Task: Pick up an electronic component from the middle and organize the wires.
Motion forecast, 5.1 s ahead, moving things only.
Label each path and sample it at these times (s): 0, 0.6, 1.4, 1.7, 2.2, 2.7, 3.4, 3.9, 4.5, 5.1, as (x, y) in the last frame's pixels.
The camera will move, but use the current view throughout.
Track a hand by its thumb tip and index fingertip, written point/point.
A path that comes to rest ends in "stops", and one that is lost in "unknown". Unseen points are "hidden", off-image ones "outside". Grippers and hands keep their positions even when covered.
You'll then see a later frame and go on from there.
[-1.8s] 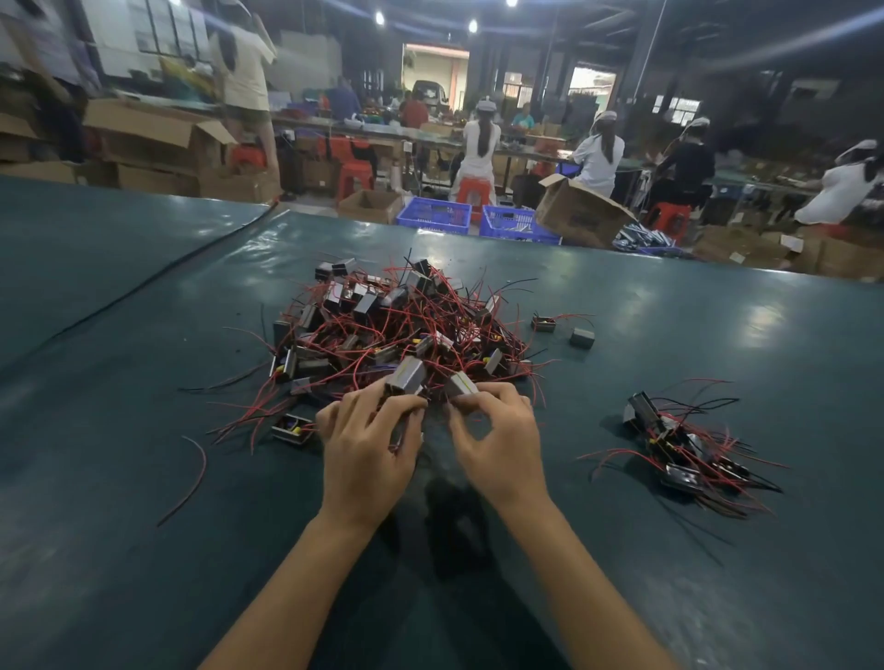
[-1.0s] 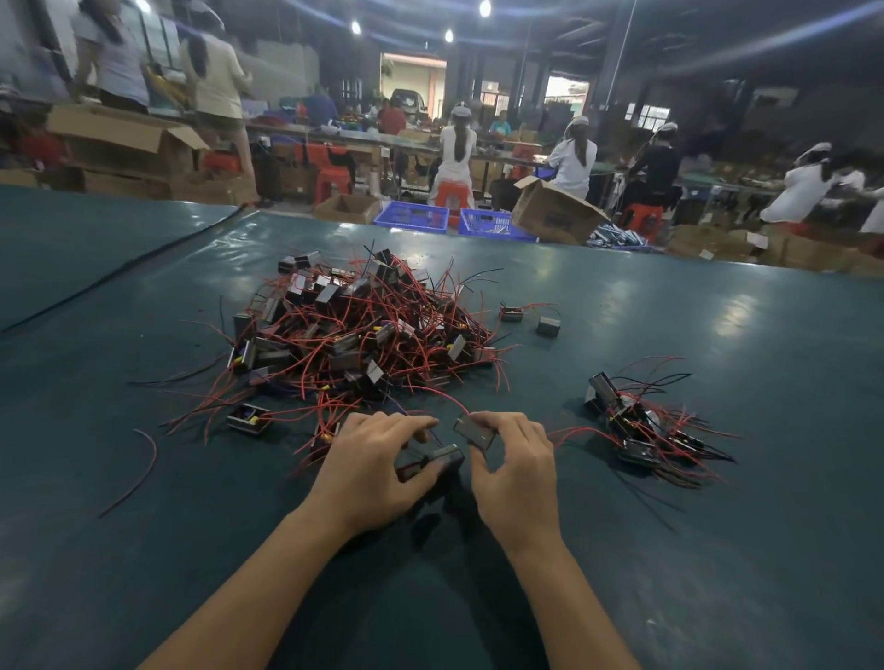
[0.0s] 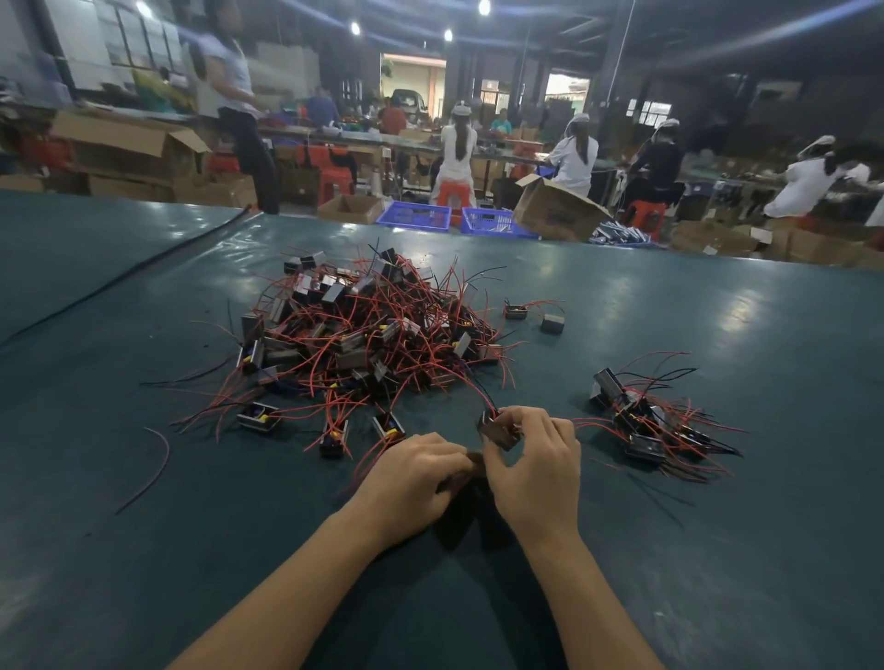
black electronic module with blue and red wires: (467, 466) (431, 467) (440, 461) (446, 467) (444, 471) (444, 458) (466, 494) (462, 498) (451, 498) (433, 511)
black electronic module with red and black wires: (497, 431) (473, 444) (523, 448) (500, 462) (499, 463) (506, 457) (510, 463) (496, 477) (488, 462) (476, 458)
left hand: (460, 474)/(472, 471) (442, 439)/(446, 407) (415, 446)/(426, 441) (443, 442)/(439, 414) (443, 415)/(451, 416) (445, 441)/(437, 393) (437, 483)/(477, 463) (463, 463)/(457, 426) (431, 431)/(445, 429) (449, 427)/(448, 433)
right hand: (487, 443)/(498, 425) (456, 446)/(476, 432) (494, 425)/(510, 405) (494, 427)/(503, 413) (497, 424)/(497, 412) (509, 418)/(508, 414) (512, 418)/(508, 414) (491, 422)/(493, 426) (495, 422)/(498, 415) (483, 426)/(482, 414)

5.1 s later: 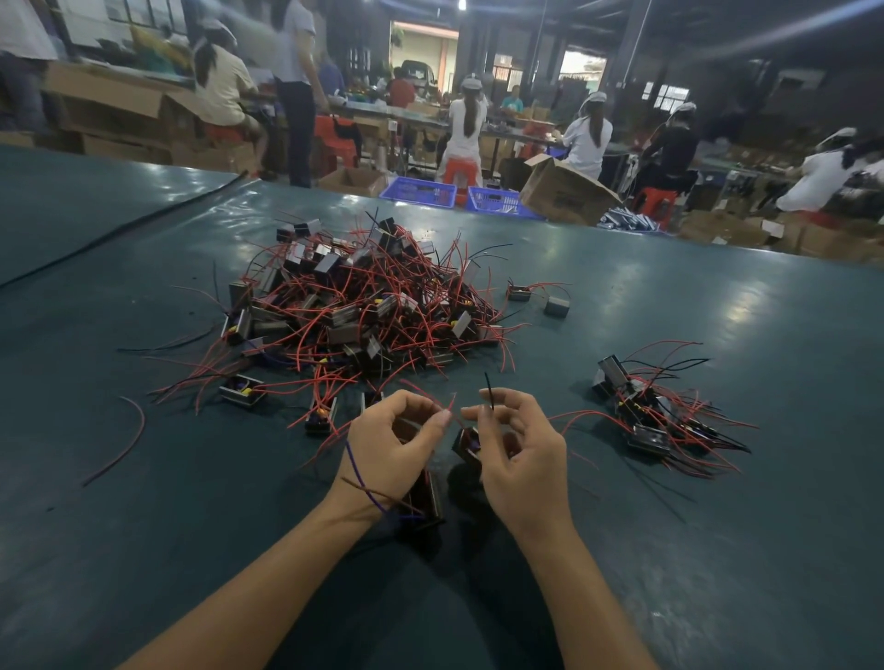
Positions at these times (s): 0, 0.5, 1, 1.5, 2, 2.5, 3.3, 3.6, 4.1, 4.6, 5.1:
black electronic module with blue and red wires: (423, 499) (423, 501) (425, 506) (428, 516) (437, 504) (438, 496) (450, 485) (451, 486) (446, 486) (414, 486) (409, 488)
black electronic module with red and black wires: (471, 445) (478, 443) (459, 452) (457, 474) (463, 471) (473, 453) (465, 485) (465, 487) (464, 487) (439, 489) (440, 492)
left hand: (444, 410)/(443, 416) (436, 405)/(437, 400) (446, 415)/(441, 391) (455, 427)/(455, 382) (463, 434)/(467, 415) (444, 415)/(449, 412) (451, 404)/(457, 394) (453, 403)/(460, 405) (453, 402)/(458, 411) (466, 407)/(466, 417) (475, 424)/(478, 425)
right hand: (481, 411)/(480, 398) (486, 404)/(471, 390) (457, 419)/(441, 418) (456, 417)/(446, 434) (464, 408)/(459, 425) (489, 402)/(484, 386) (456, 420)/(450, 408) (453, 422)/(449, 414) (467, 408)/(458, 392) (468, 396)/(459, 401) (471, 399)/(464, 424)

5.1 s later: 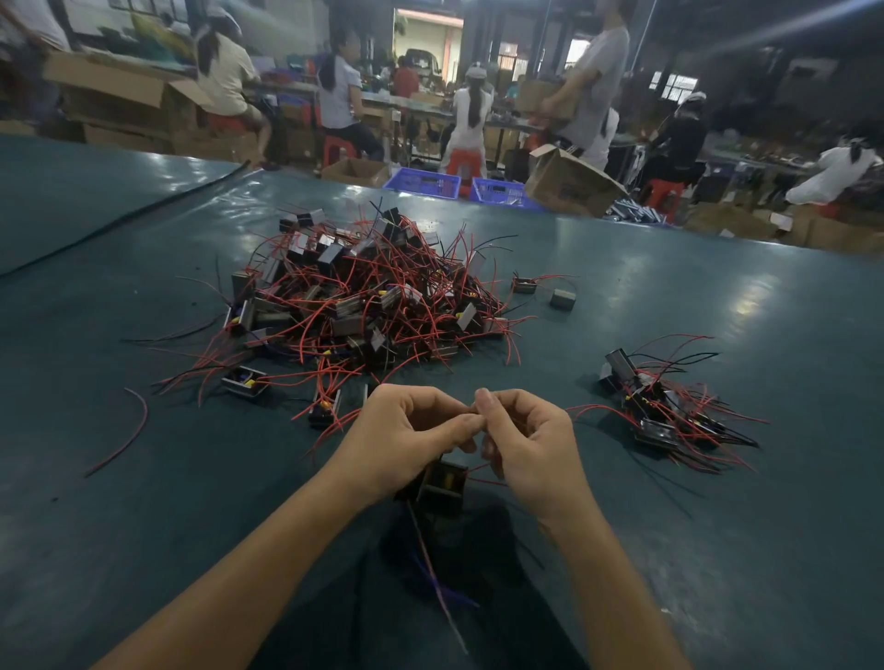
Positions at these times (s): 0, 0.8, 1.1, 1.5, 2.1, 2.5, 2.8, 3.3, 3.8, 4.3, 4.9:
left hand: (481, 419)/(483, 419) (464, 411)/(472, 422) (459, 406)/(472, 416) (458, 410)/(470, 412) (465, 420)/(472, 424) (469, 420)/(470, 432) (470, 420)/(476, 429) (467, 417)/(470, 428) (463, 415)/(468, 425) (464, 422)/(467, 429) (463, 412)/(468, 427)
right hand: (477, 393)/(469, 419) (486, 395)/(476, 391) (476, 398)/(474, 393) (470, 404)/(467, 407) (474, 400)/(473, 399) (474, 402)/(470, 409) (480, 404)/(474, 416) (472, 402)/(465, 421) (469, 405)/(466, 425) (465, 406)/(464, 424) (479, 397)/(478, 406)

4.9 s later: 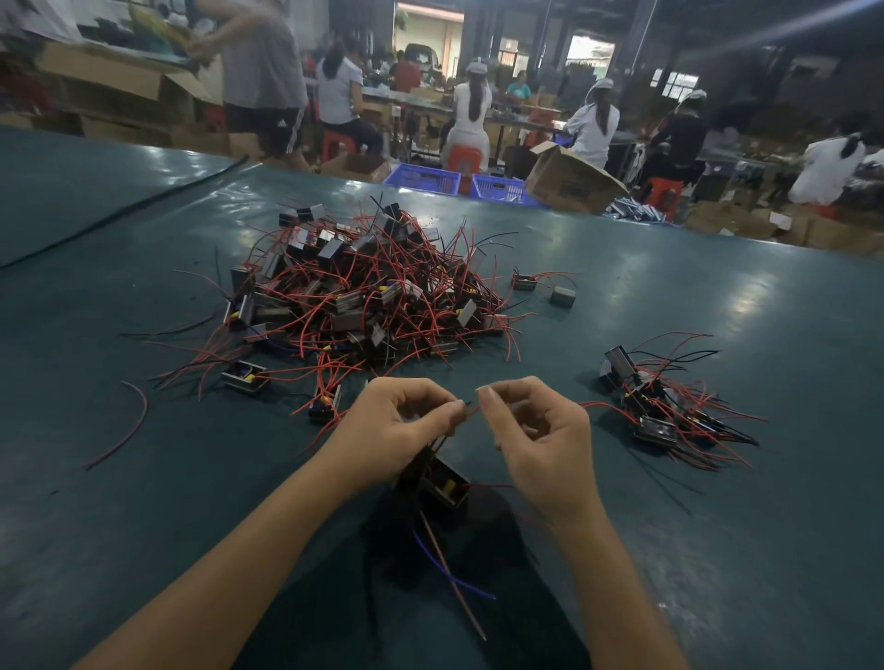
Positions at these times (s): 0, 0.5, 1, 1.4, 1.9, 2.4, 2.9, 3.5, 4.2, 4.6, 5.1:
black electronic module with blue and red wires: (413, 470) (411, 473) (412, 477) (406, 476) (405, 479) (409, 467) (409, 469) (413, 454) (413, 448) (414, 435) (398, 458)
black electronic module with red and black wires: (446, 483) (443, 482) (442, 483) (440, 486) (438, 486) (441, 484) (439, 483) (444, 480) (445, 479) (454, 458) (434, 494)
left hand: (462, 407)/(467, 421) (461, 410)/(465, 419) (464, 412)/(466, 420) (466, 416)/(469, 426) (467, 425)/(467, 427) (461, 408)/(464, 417) (462, 413)/(466, 420) (454, 395)/(457, 411) (455, 394)/(461, 395) (420, 350)/(425, 365) (414, 357)/(426, 379)
right hand: (478, 392)/(478, 401) (466, 398)/(466, 416) (477, 399)/(482, 422) (460, 406)/(457, 415) (472, 397)/(474, 434) (475, 396)/(469, 400) (470, 406)/(468, 421) (480, 394)/(480, 388) (469, 386)/(464, 386) (492, 383)/(485, 391) (475, 394)/(471, 403)

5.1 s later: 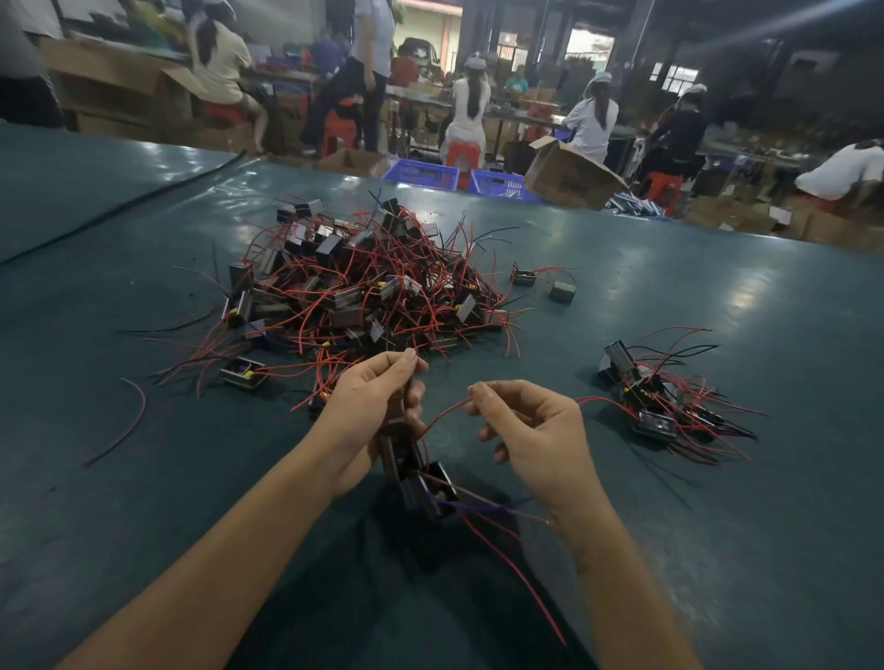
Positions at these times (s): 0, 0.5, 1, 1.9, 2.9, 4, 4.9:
black electronic module with blue and red wires: (398, 453) (421, 447) (421, 438) (419, 460) (419, 466) (418, 469) (420, 481)
black electronic module with red and black wires: (434, 489) (446, 482) (446, 480) (453, 486) (444, 482) (447, 495) (442, 492)
left hand: (413, 352)/(425, 374) (419, 367)/(429, 351) (464, 413)/(460, 394) (445, 375)/(447, 345) (460, 369)/(458, 380) (471, 399)/(483, 400) (466, 401)/(474, 401)
right hand: (474, 389)/(470, 397) (490, 385)/(487, 396) (484, 404)/(477, 403) (463, 398)/(472, 362) (445, 398)/(453, 362) (475, 382)/(472, 385) (482, 383)/(473, 400)

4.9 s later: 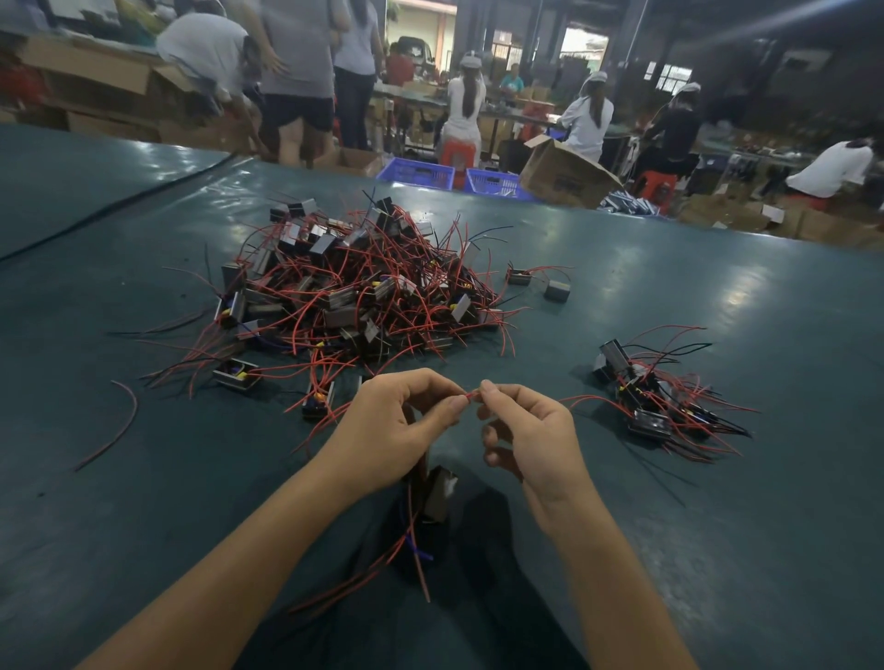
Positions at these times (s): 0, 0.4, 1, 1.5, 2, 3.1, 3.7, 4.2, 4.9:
black electronic module with blue and red wires: (416, 482) (416, 483) (413, 490) (408, 486) (408, 492) (405, 498) (403, 496) stops
right hand: (477, 383)/(468, 400) (486, 366)/(468, 394) (479, 385)/(480, 424) (473, 390)/(471, 386) (470, 396)/(472, 416) (472, 389)/(474, 408) (471, 391)/(470, 419) (471, 404)/(462, 399) (471, 404)/(478, 424)

